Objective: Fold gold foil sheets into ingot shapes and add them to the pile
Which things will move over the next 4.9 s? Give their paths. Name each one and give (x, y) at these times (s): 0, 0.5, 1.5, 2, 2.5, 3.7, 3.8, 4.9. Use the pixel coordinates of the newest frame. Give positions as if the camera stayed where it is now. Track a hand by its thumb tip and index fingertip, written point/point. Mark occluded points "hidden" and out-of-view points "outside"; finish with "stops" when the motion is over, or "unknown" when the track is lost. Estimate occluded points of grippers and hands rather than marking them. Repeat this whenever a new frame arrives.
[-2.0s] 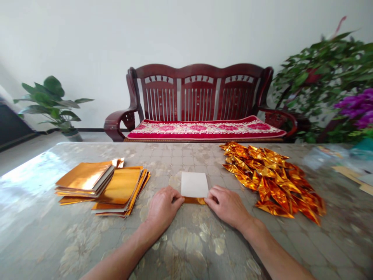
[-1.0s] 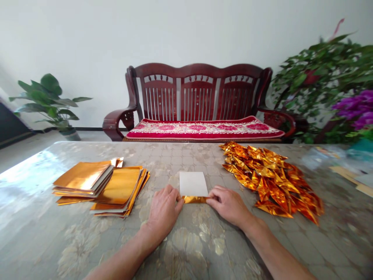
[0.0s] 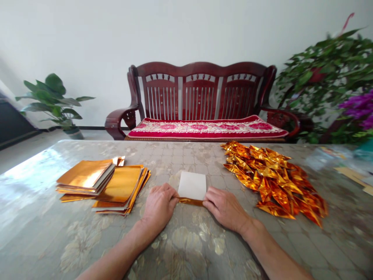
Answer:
left hand: (177, 198)/(177, 201) (176, 198)/(176, 201) (176, 196)/(175, 200) (185, 201)/(190, 201) (184, 214)/(192, 200) (175, 212)/(180, 202) (176, 211)/(182, 201) (183, 189)/(186, 197)
right hand: (204, 200)/(208, 206) (206, 199)/(209, 204) (206, 199)/(209, 204) (205, 198)/(210, 202) (203, 197)/(208, 198) (219, 199)/(210, 201) (215, 199)/(207, 200) (198, 200)/(197, 205)

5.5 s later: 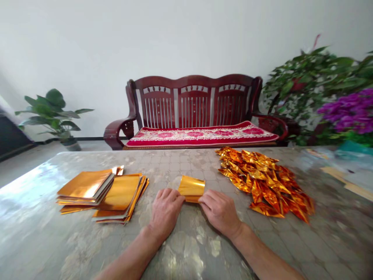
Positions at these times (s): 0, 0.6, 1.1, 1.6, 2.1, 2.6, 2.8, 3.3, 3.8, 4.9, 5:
left hand: (184, 200)/(185, 200) (180, 199)/(182, 202) (181, 196)/(178, 202) (181, 196)/(176, 202) (182, 196)/(176, 203) (182, 197)/(178, 203) (181, 197)/(178, 201) (180, 198)/(179, 194) (187, 211)/(193, 203) (182, 206)/(183, 206) (185, 206)/(186, 205)

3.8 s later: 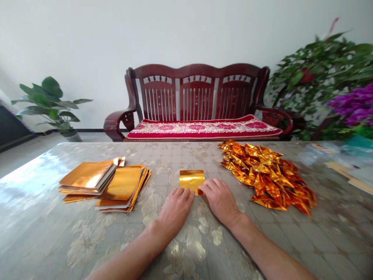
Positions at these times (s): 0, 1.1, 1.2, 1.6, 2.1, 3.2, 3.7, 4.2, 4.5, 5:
left hand: (190, 202)/(195, 195) (184, 197)/(185, 198) (187, 198)/(188, 197) (186, 196)/(186, 196) (185, 195)/(185, 195) (187, 193)/(190, 185) (190, 194)/(189, 197) (185, 189)/(183, 193) (185, 187)/(180, 194) (185, 187)/(179, 193)
right hand: (202, 192)/(200, 191) (207, 193)/(207, 196) (208, 193)/(207, 196) (205, 192)/(206, 195) (206, 189)/(205, 192) (206, 189)/(202, 190) (202, 194)/(202, 198) (203, 189)/(203, 193) stops

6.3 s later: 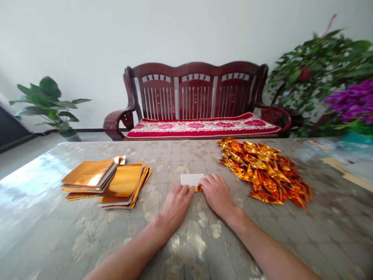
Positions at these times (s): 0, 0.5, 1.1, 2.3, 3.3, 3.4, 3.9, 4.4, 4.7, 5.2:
gold foil sheet with white backing: (192, 182) (193, 183) (195, 181) (196, 183) (195, 191) (193, 189) (193, 188) (195, 184) stops
left hand: (190, 197)/(194, 192) (182, 201)/(188, 189) (181, 197)/(188, 188) (190, 199)/(193, 200) (190, 197)/(190, 196) (187, 193)/(189, 194) (191, 204)/(191, 188) (188, 192)/(191, 190) (190, 189)/(190, 191) (184, 185)/(183, 188)
right hand: (201, 186)/(201, 187) (208, 193)/(202, 192) (210, 182)/(207, 182) (204, 194)/(194, 198) (205, 191)/(201, 192) (202, 197)/(200, 195) (200, 197)/(202, 198) (202, 193)/(203, 197) (202, 189)/(204, 190) (204, 186)/(204, 190)

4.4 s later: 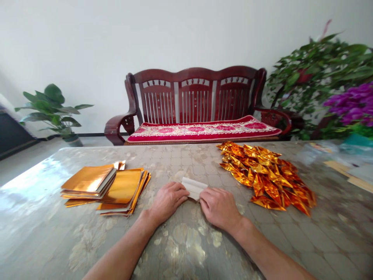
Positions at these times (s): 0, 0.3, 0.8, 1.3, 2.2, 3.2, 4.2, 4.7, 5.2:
left hand: (187, 197)/(190, 196) (189, 195)/(189, 197) (183, 191)/(182, 194) (183, 191)/(181, 194) (183, 188)/(182, 191) (183, 188)/(180, 193) (187, 198)/(189, 198) (185, 208)/(197, 196) (181, 204)/(190, 195)
right hand: (202, 199)/(203, 203) (201, 194)/(204, 196) (204, 191)/(204, 196) (204, 191)/(204, 195) (205, 190)/(205, 194) (207, 189)/(207, 194) (206, 191)/(202, 195) (198, 192)/(202, 191) (208, 192)/(207, 191)

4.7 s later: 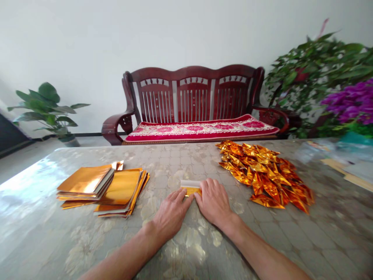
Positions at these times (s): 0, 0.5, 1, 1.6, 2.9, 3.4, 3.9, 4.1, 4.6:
left hand: (185, 207)/(196, 195) (180, 203)/(189, 195) (191, 205)/(197, 202) (191, 197)/(191, 202) (181, 197)/(190, 197) (181, 196)/(189, 197) (186, 198)/(189, 199) (187, 197)/(189, 200) (181, 197)/(188, 198)
right hand: (197, 192)/(201, 190) (207, 191)/(207, 191) (199, 199)/(200, 202) (204, 198)/(202, 202) (199, 197)/(200, 201) (199, 194)/(201, 201) stops

